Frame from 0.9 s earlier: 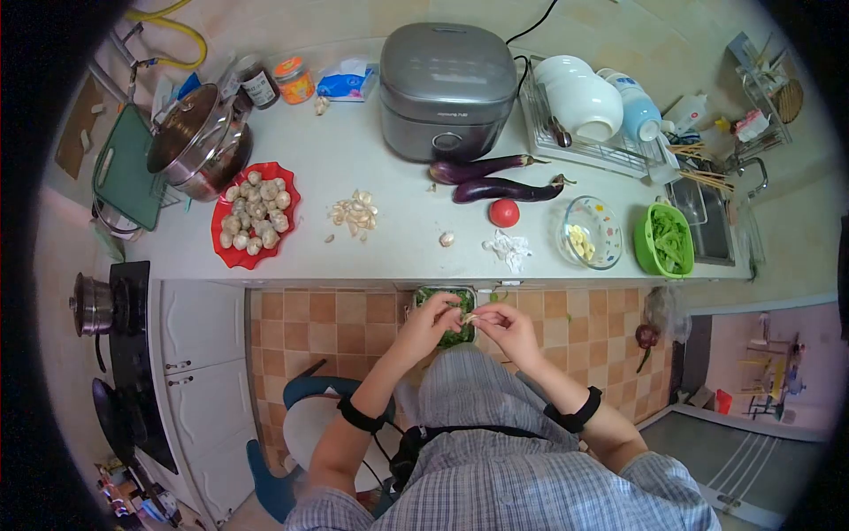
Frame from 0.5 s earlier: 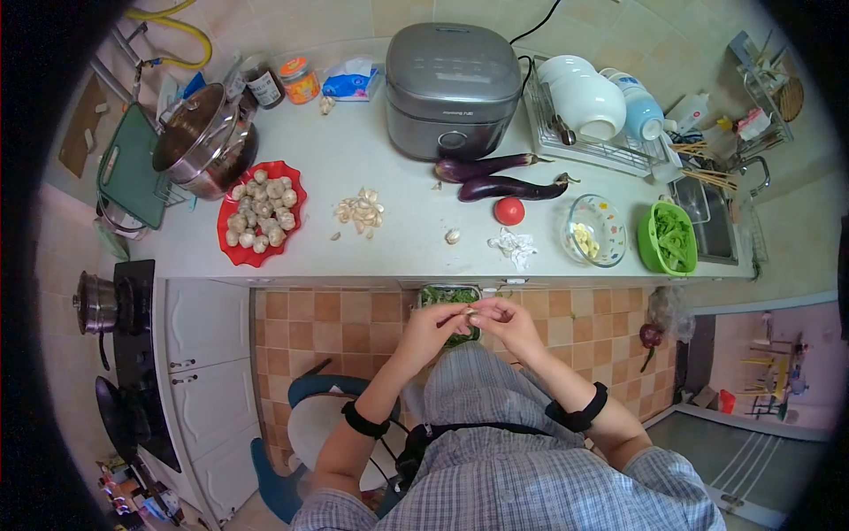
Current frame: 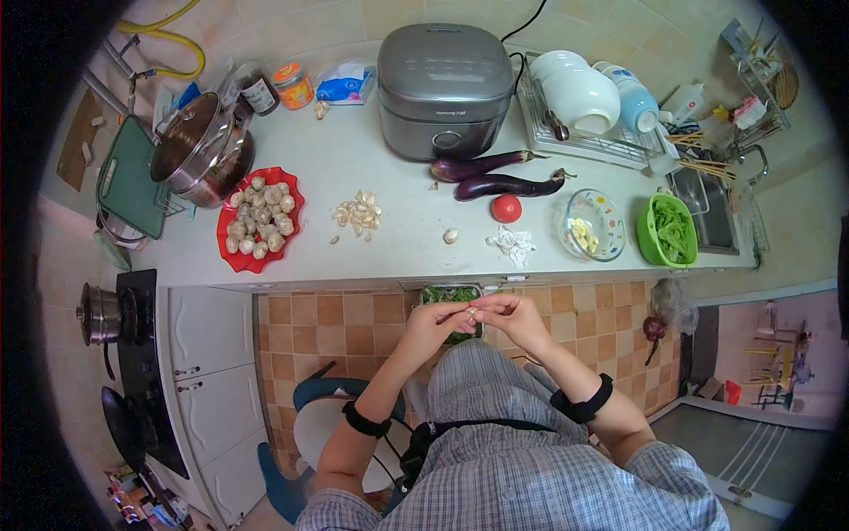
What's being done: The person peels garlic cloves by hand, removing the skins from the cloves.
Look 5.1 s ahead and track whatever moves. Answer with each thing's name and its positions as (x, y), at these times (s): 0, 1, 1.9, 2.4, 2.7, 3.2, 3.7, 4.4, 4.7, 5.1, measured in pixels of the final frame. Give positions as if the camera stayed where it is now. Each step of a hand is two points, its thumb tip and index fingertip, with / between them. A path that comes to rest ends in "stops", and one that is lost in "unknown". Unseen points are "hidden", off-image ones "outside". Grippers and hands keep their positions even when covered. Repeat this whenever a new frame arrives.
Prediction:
garlic clove: (474, 315) (472, 295) (453, 308) (460, 321) (463, 317) (467, 317) (469, 321) (461, 314) (463, 309) (460, 305)
left hand: (465, 315)/(473, 304) (472, 284)/(472, 287) (449, 304)/(448, 301) (455, 317)/(458, 315) (460, 316)/(462, 312) (463, 314)/(467, 311) (464, 317)/(468, 314) (456, 318)/(458, 314) (459, 314)/(459, 305) (455, 310)/(456, 303)
right hand: (479, 314)/(473, 304) (479, 289)/(471, 286) (459, 303)/(452, 303) (465, 315)/(459, 320) (464, 312)/(459, 317) (470, 316)/(467, 319) (473, 320)/(470, 323) (469, 314)/(465, 307) (470, 309)/(464, 303) (464, 308)/(460, 298)

